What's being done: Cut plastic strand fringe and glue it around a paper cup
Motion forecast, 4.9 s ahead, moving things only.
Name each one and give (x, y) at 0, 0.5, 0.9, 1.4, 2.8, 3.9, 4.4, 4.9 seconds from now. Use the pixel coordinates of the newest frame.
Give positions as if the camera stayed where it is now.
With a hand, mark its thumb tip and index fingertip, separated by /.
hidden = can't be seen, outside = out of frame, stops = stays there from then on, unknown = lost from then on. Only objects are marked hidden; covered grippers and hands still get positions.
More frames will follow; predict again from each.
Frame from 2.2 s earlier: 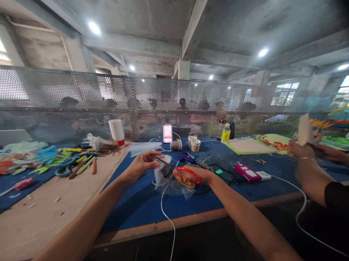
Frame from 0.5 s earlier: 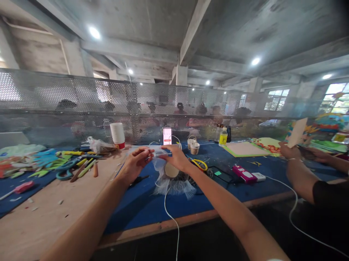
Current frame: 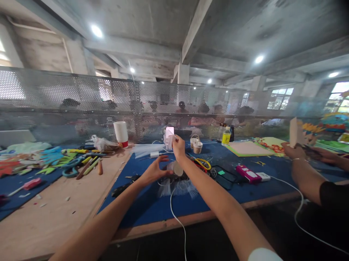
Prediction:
twine-wrapped paper cup: (176, 169) (166, 159) stops
translucent plastic mesh strip: (170, 144) (164, 149) (159, 155) (138, 146) (159, 153) (166, 157) (162, 157) (162, 156)
left hand: (173, 172)/(169, 157) (161, 154)/(161, 147) (156, 151)/(156, 152) (136, 146)/(137, 146) (144, 149)/(144, 150) (166, 157)/(164, 157) (154, 151)/(150, 151) (157, 154)/(154, 152)

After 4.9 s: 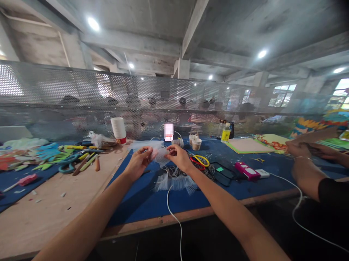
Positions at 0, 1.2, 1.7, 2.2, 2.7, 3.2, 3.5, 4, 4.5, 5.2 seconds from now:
left hand: (154, 150)/(151, 149) (160, 154)/(159, 152) (162, 156)/(162, 149) (161, 153)/(159, 154) (163, 154)/(161, 155) (165, 157)/(161, 156) (164, 157)/(161, 156) (165, 160)/(161, 159) (164, 157)/(165, 158) (165, 157)/(164, 159)

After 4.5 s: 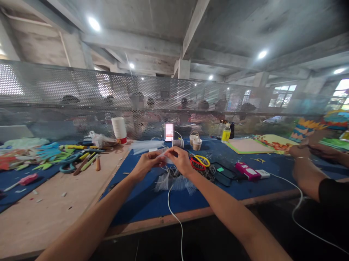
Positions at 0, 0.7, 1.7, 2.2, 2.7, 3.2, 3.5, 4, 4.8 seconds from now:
red and yellow scissors: (199, 162) (199, 162) (196, 158) (185, 158) (181, 164) stops
translucent plastic mesh strip: (162, 155) (164, 156) (157, 150) (157, 149) (157, 148) (155, 145) (155, 145) (158, 148) (159, 149)
left hand: (165, 157)/(165, 158) (166, 157)/(164, 159) (158, 150)/(157, 153) (155, 148)/(154, 150) (156, 148)/(154, 149) (152, 145)/(150, 146) (153, 146)/(151, 148) (157, 149)/(155, 150) (160, 151)/(156, 152)
right hand: (166, 153)/(166, 154) (165, 153)/(165, 154) (196, 159)/(201, 159) (180, 159)/(181, 156) (177, 166)/(179, 164) (176, 167)/(178, 163) (176, 167)/(177, 162) (176, 166)/(179, 165) (176, 167)/(180, 167)

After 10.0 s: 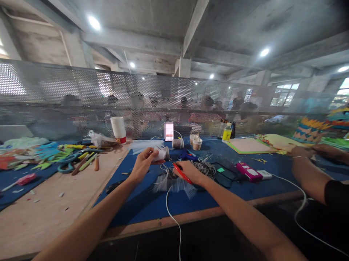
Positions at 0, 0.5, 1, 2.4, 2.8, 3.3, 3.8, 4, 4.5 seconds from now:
red and yellow scissors: (179, 170) (178, 170) (179, 171) (184, 162) (192, 161) (196, 164) stops
left hand: (159, 151)/(157, 155) (160, 152)/(157, 156) (160, 152)/(157, 156) (160, 152)/(158, 154) (157, 151)/(159, 151) (159, 153)/(156, 153) (157, 150)/(156, 152) (156, 149)/(156, 152) (150, 146)/(151, 151)
right hand: (174, 170)/(177, 173) (174, 171)/(177, 175) (174, 171)/(179, 176) (181, 158)/(184, 160) (191, 160)/(197, 158) (187, 157)/(189, 153) (170, 151)/(170, 153) (171, 153)/(171, 152) (170, 156)/(170, 153)

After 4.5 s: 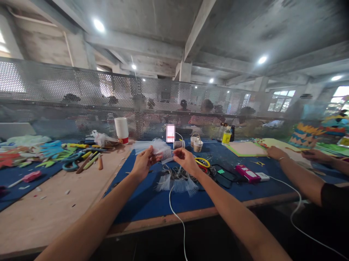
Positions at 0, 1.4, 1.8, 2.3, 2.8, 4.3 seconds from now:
translucent plastic mesh strip: (162, 152) (165, 155) (165, 154) (164, 154) (168, 158) (174, 154)
left hand: (155, 146)/(155, 151) (164, 155)/(161, 152) (163, 155)/(160, 151) (160, 152)/(158, 152) (170, 158)/(168, 155) (171, 160)/(168, 161)
right hand: (174, 157)/(174, 154) (170, 161)/(172, 153) (171, 157)/(172, 157) (168, 160)/(171, 159) (171, 156)/(172, 157) (182, 145)/(182, 148)

